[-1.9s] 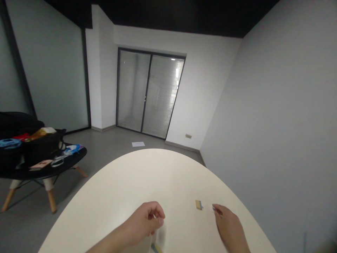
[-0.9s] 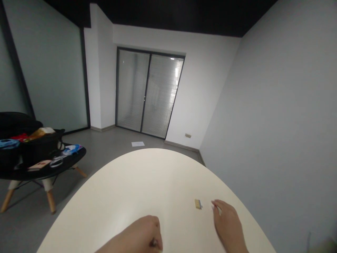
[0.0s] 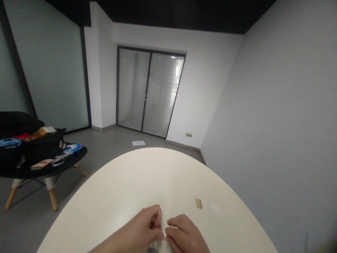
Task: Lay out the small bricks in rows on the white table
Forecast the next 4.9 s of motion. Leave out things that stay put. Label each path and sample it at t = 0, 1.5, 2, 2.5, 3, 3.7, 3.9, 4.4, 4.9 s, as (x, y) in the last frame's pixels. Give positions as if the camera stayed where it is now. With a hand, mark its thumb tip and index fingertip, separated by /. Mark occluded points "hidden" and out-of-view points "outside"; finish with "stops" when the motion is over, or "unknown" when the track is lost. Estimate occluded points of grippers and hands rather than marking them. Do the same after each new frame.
narrow tan brick strip: (165, 239) (199, 214) (199, 214) (199, 216) stops
long tan flat brick: hidden hidden hidden hidden (169, 232) (169, 228) (169, 232) (178, 218) (214, 215)
right hand: (171, 234)/(165, 232) (201, 217)/(198, 224) (201, 217)/(199, 227) (195, 210)/(191, 211) (166, 240)/(169, 247) (170, 234)/(168, 233) (170, 238)/(168, 234) (183, 224)/(180, 225) (217, 216)/(216, 220)

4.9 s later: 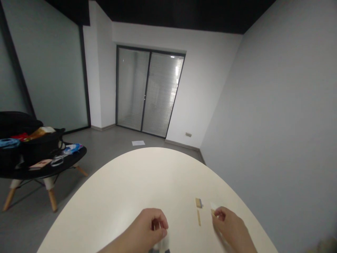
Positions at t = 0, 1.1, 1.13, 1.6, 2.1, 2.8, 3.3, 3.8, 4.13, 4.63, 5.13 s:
long tan flat brick: (214, 214) (219, 219) (219, 219) hidden hidden (222, 225) stops
thin pale brick strip: hidden hidden hidden hidden hidden (171, 246) (172, 245) (203, 210) (202, 214) stops
left hand: (161, 234)/(164, 232) outside outside outside unknown
right hand: (216, 216)/(215, 219) (223, 219)/(223, 224) (223, 217)/(223, 222) (215, 207)/(215, 213) (193, 214)/(192, 219) (172, 248)/(173, 248) (177, 246)/(177, 245) (205, 214)/(204, 215) (210, 221)/(205, 221) (201, 215)/(202, 223) (201, 216)/(200, 222)

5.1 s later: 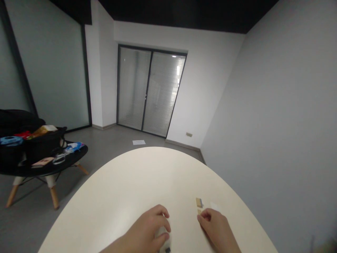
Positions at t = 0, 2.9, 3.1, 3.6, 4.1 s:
gray wedge brick: hidden (172, 245) (172, 239) (172, 232) (178, 230)
left hand: (163, 239)/(171, 237) (165, 249)/(170, 252) (165, 242)/(172, 247) (167, 238)/(167, 244) (169, 229)/(167, 236)
right hand: (202, 216)/(201, 222) (173, 251)/(173, 249) (178, 243)/(172, 242) (177, 240)/(169, 225) (182, 239)/(172, 224)

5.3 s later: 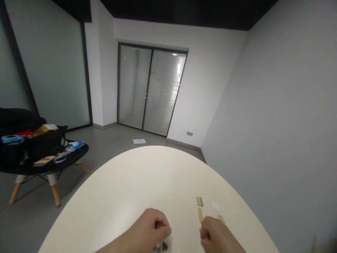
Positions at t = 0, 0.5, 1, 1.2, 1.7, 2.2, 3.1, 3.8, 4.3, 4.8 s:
white wedge brick: hidden hidden hidden hidden (174, 237) (176, 227) (184, 231) (206, 238) stops
left hand: (167, 232)/(166, 238) (167, 233)/(166, 239) (166, 234)/(166, 240) (166, 235)/(168, 240) (171, 242)/(177, 237) (173, 227)/(175, 232) (175, 232)/(171, 218) (176, 227)/(169, 228) stops
right hand: (209, 240)/(203, 239) (193, 249)/(186, 240) unknown

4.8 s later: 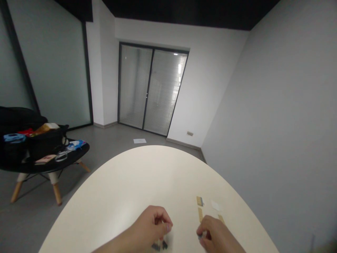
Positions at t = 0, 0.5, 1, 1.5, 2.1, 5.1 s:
thin gray brick strip: (156, 247) (156, 247) (156, 247) (158, 249) (171, 236) hidden
left hand: (174, 229)/(168, 229) (171, 228)/(168, 229) (157, 239)/(161, 238) (149, 248)/(153, 251) (165, 237)/(168, 238) outside
right hand: (208, 240)/(199, 237) (211, 242)/(199, 233) (211, 243)/(201, 232) (192, 228)/(189, 230) (171, 241)/(168, 240) (215, 213)/(214, 218)

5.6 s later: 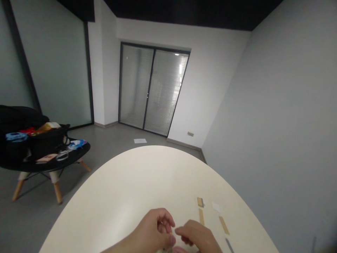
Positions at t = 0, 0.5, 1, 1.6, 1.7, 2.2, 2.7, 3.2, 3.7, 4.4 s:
thin gray brick strip: (230, 245) (230, 245) (230, 245) (230, 245) (230, 245) (230, 245) (230, 245) (235, 252) stops
small tan brick strip: (170, 247) (177, 244) (193, 222) (222, 240) (222, 240) (225, 244) (228, 249) (231, 250) (230, 248) (230, 248)
small white brick: hidden hidden hidden hidden hidden hidden hidden (171, 252) (170, 252) (168, 230)
left hand: (172, 244)/(172, 229) (173, 243)/(173, 231) (178, 231)/(171, 224) (176, 230)/(169, 227) (176, 230)/(169, 228) (174, 231)/(169, 230) (173, 231)/(169, 229) (161, 233)/(168, 237) outside (168, 223)/(170, 230)
right hand: (175, 250)/(174, 237) (173, 247)/(168, 240) (195, 225)/(188, 222) (230, 239)/(223, 240) (230, 240)/(222, 241) (229, 235)/(226, 238) (229, 238)/(223, 236) (235, 243)/(228, 238) (222, 222)/(222, 229) (175, 236)/(169, 230)

